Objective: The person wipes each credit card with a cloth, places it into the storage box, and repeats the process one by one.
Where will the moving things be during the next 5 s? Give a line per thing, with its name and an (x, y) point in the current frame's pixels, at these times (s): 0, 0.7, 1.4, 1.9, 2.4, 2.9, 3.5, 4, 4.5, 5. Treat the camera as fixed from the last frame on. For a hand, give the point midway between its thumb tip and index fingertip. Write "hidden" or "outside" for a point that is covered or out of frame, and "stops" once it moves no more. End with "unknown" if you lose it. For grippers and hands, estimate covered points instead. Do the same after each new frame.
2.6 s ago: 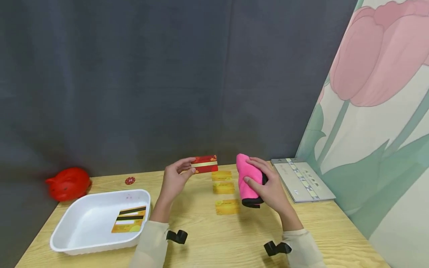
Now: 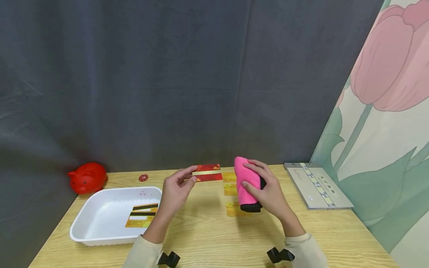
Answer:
pink cloth with black edge: (247, 184) (248, 184) (247, 185) (247, 185) (242, 188) (233, 194) (223, 203) (231, 196) (246, 186) (250, 184)
red credit card: (208, 173) (205, 172) (203, 171) (205, 169) (209, 177) (212, 179) (207, 181) (213, 183) (211, 179) (181, 172)
left hand: (201, 172) (199, 173) (196, 171) (201, 173) (206, 178) (210, 180) (213, 181) (215, 181) (207, 177) (176, 168)
right hand: (248, 175) (247, 175) (247, 176) (247, 176) (242, 179) (232, 186) (221, 195) (230, 187) (246, 177) (250, 175)

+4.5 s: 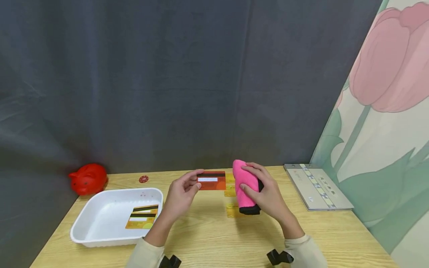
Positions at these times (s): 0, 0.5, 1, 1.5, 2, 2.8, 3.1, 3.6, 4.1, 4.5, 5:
pink cloth with black edge: (246, 187) (250, 184) (249, 185) (249, 186) (248, 186) (248, 186) (247, 186) (248, 186) (248, 187) (251, 185) (261, 181)
red credit card: (211, 180) (182, 173) (146, 186) (141, 199) (146, 202) (146, 205) (146, 204) (147, 205) (145, 209) (147, 214) (147, 214)
left hand: (207, 178) (176, 169) (140, 180) (136, 194) (141, 199) (144, 199) (144, 199) (143, 201) (140, 200) (147, 198) (182, 196)

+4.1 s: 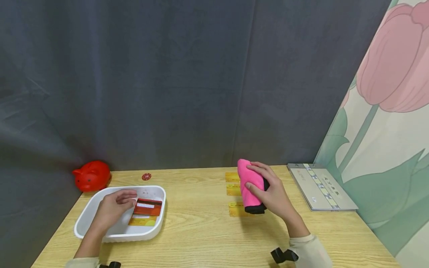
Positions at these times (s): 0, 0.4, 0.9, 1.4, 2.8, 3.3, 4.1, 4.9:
pink cloth with black edge: (251, 186) (254, 184) (264, 181) (269, 179) (280, 177) (280, 176) (277, 178) (266, 181)
yellow credit card: (238, 210) (238, 210) (238, 210) (238, 210) (238, 210) (240, 211) (229, 202) (204, 178)
left hand: (142, 198) (149, 195) (185, 194) (226, 197) (239, 210) (237, 212) (225, 200) (200, 178)
right hand: (251, 176) (255, 175) (264, 171) (270, 168) (281, 165) (283, 165) (279, 166) (267, 170)

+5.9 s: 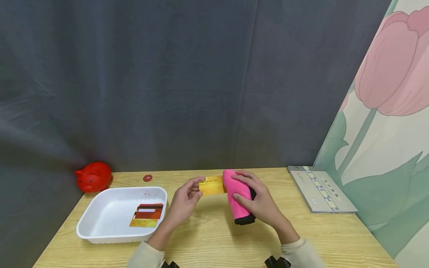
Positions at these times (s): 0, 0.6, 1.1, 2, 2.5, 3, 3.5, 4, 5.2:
pink cloth with black edge: (238, 197) (229, 204) (222, 210) (244, 196) (249, 191) (250, 191) (250, 191) (251, 191) (232, 200)
right hand: (237, 187) (225, 196) (219, 202) (242, 186) (248, 182) (249, 181) (249, 181) (249, 181) (231, 192)

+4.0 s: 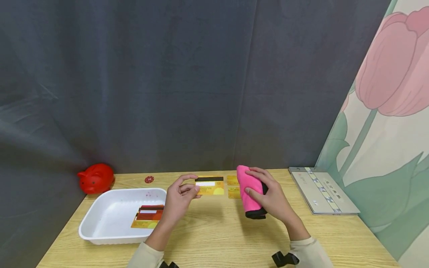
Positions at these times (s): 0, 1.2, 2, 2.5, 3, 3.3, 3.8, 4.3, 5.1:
pink cloth with black edge: (251, 192) (232, 201) (224, 209) (241, 197) (251, 190) (252, 189) (254, 188) (254, 189) (251, 191)
yellow credit card: (210, 186) (214, 189) (208, 190) (219, 191) (209, 180) (194, 178) (156, 184) (143, 192) (151, 201)
left hand: (204, 183) (211, 187) (213, 189) (213, 188) (200, 179) (185, 177) (145, 182) (133, 190) (145, 196)
right hand: (250, 182) (231, 192) (222, 200) (240, 187) (250, 180) (252, 179) (254, 178) (253, 179) (251, 181)

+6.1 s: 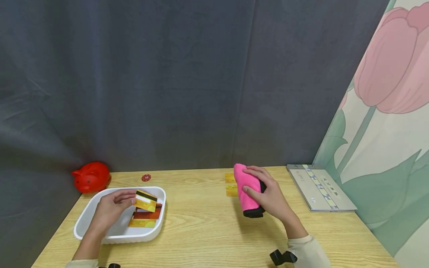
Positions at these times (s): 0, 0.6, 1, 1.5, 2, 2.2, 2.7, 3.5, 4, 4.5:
pink cloth with black edge: (249, 191) (249, 191) (252, 188) (261, 184) (263, 183) stops
yellow credit card: (145, 201) (145, 216) stops
left hand: (141, 196) (140, 197) (153, 190) (193, 181) (232, 190) (235, 191) (235, 190) (235, 192) (234, 190) (226, 181)
right hand: (248, 180) (248, 180) (253, 178) (262, 174) (264, 173) stops

